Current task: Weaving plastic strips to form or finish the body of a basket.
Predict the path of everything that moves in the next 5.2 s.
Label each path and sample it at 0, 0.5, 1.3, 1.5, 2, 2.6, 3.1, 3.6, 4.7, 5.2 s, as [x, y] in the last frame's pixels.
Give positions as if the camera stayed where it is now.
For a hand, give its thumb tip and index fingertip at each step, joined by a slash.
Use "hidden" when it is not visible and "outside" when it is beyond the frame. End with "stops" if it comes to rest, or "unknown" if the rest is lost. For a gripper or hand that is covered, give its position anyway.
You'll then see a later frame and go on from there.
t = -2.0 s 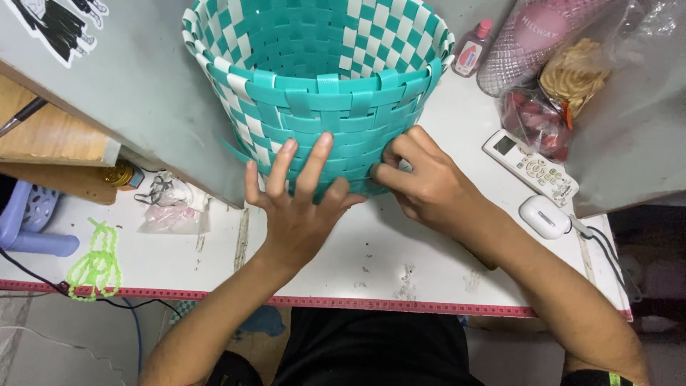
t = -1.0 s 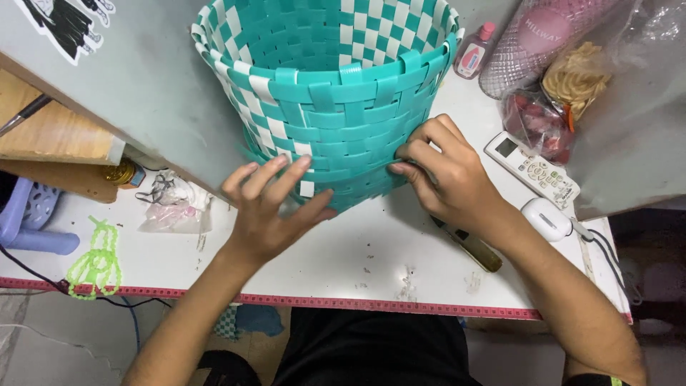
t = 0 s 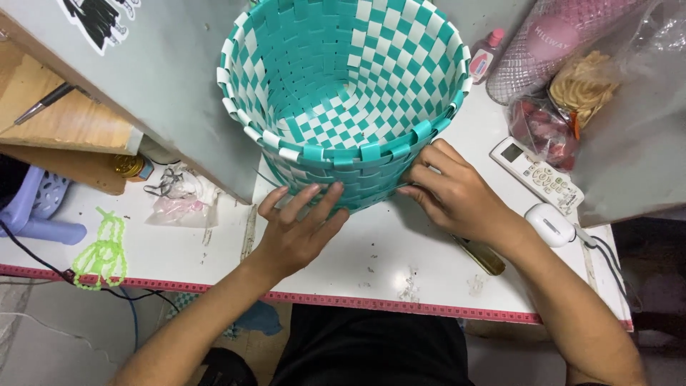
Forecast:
teal and white woven basket: [343, 102] [361, 96] [419, 92] [425, 87] [430, 75] [439, 74] [437, 79] [432, 77] [444, 77] [441, 82]
long teal plastic strip: [352, 197] [360, 188] [384, 194] [410, 208] [393, 181] [404, 151] [410, 147] [406, 147] [424, 167] [436, 164]
left hand: [341, 213]/[345, 213] [327, 197]/[322, 181] [387, 141]/[402, 86] [397, 133]/[412, 71] [385, 112]/[420, 67] [358, 142]/[365, 139] [382, 163]/[379, 158] [372, 163]/[372, 164] [311, 124]/[332, 116] [393, 96]/[386, 68]
right hand: [397, 187]/[407, 189] [440, 152]/[446, 152] [511, 145]/[511, 126] [534, 152]/[527, 144] [418, 170]/[416, 177] [447, 149]/[456, 147] [451, 149]/[453, 146] [447, 148]/[445, 147] [475, 166]/[500, 180] [487, 168]/[502, 179]

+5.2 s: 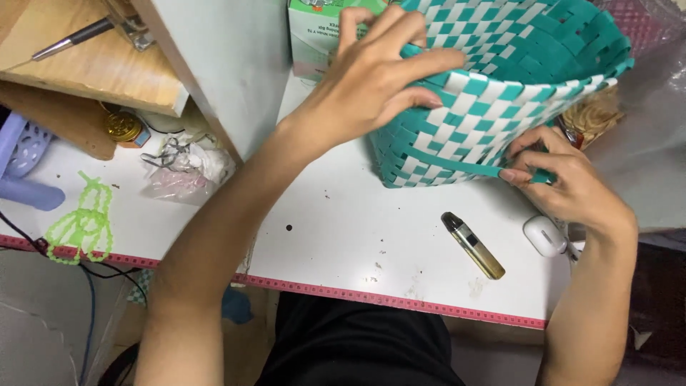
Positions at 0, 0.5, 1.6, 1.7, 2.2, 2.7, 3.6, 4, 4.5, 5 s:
teal and white woven basket: [488, 86] [487, 89] [482, 95] [480, 93] [471, 95] [471, 100] [465, 97] [459, 95] [427, 103] [421, 101]
long teal plastic strip: [456, 166] [457, 152] [474, 155] [465, 158] [412, 196] [353, 228] [344, 237] [354, 196] [362, 183] [335, 183]
left hand: [445, 92]/[455, 62] [437, 70]/[441, 37] [430, 157]/[435, 145] [426, 149]/[410, 142] [400, 164]/[370, 138] [378, 113]/[356, 128] [365, 114]/[356, 130] [341, 91]/[356, 92] [330, 68]/[347, 65] [317, 66]/[342, 62]
right hand: [507, 176]/[519, 188] [512, 158]/[518, 161] [528, 147]/[532, 162] [521, 152]/[523, 164] [621, 144]/[578, 166] [685, 175]/[589, 200] [651, 152]/[587, 176] [651, 152]/[585, 181] [540, 178]/[519, 177] [474, 214]/[468, 199]

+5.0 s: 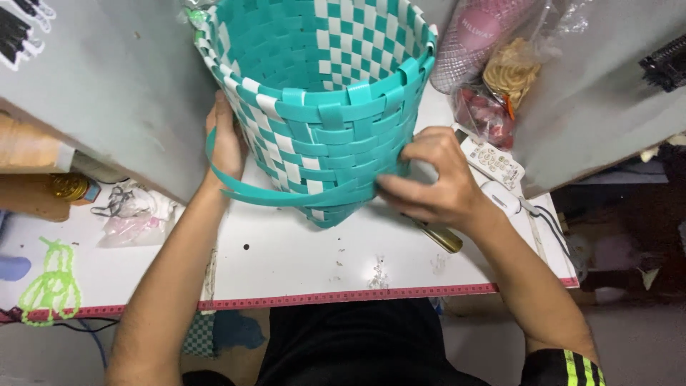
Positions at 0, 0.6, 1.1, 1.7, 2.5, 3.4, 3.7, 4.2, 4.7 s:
teal and white woven basket: [319, 102] [348, 95] [375, 92] [377, 90] [384, 85] [384, 84] [361, 92] [349, 86] [332, 87]
long teal plastic strip: [257, 196] [175, 146] [158, 161] [165, 162] [179, 156] [189, 147] [182, 138] [177, 125] [229, 163]
left hand: [219, 91]/[249, 81] [202, 98]/[255, 115] [218, 106]/[273, 132] [220, 103]/[284, 135] [232, 108]/[255, 155] [233, 104]/[252, 152] [228, 99]/[249, 132] [220, 89]/[222, 104] [311, 172]/[291, 150]
right hand: [386, 196]/[380, 184] [387, 173]/[398, 157] [389, 162]/[388, 157] [361, 181]/[356, 173] [389, 162]/[404, 165] [414, 149]/[417, 148] [458, 113]/[448, 111] [411, 105]/[424, 43] [372, 100]/[422, 58]

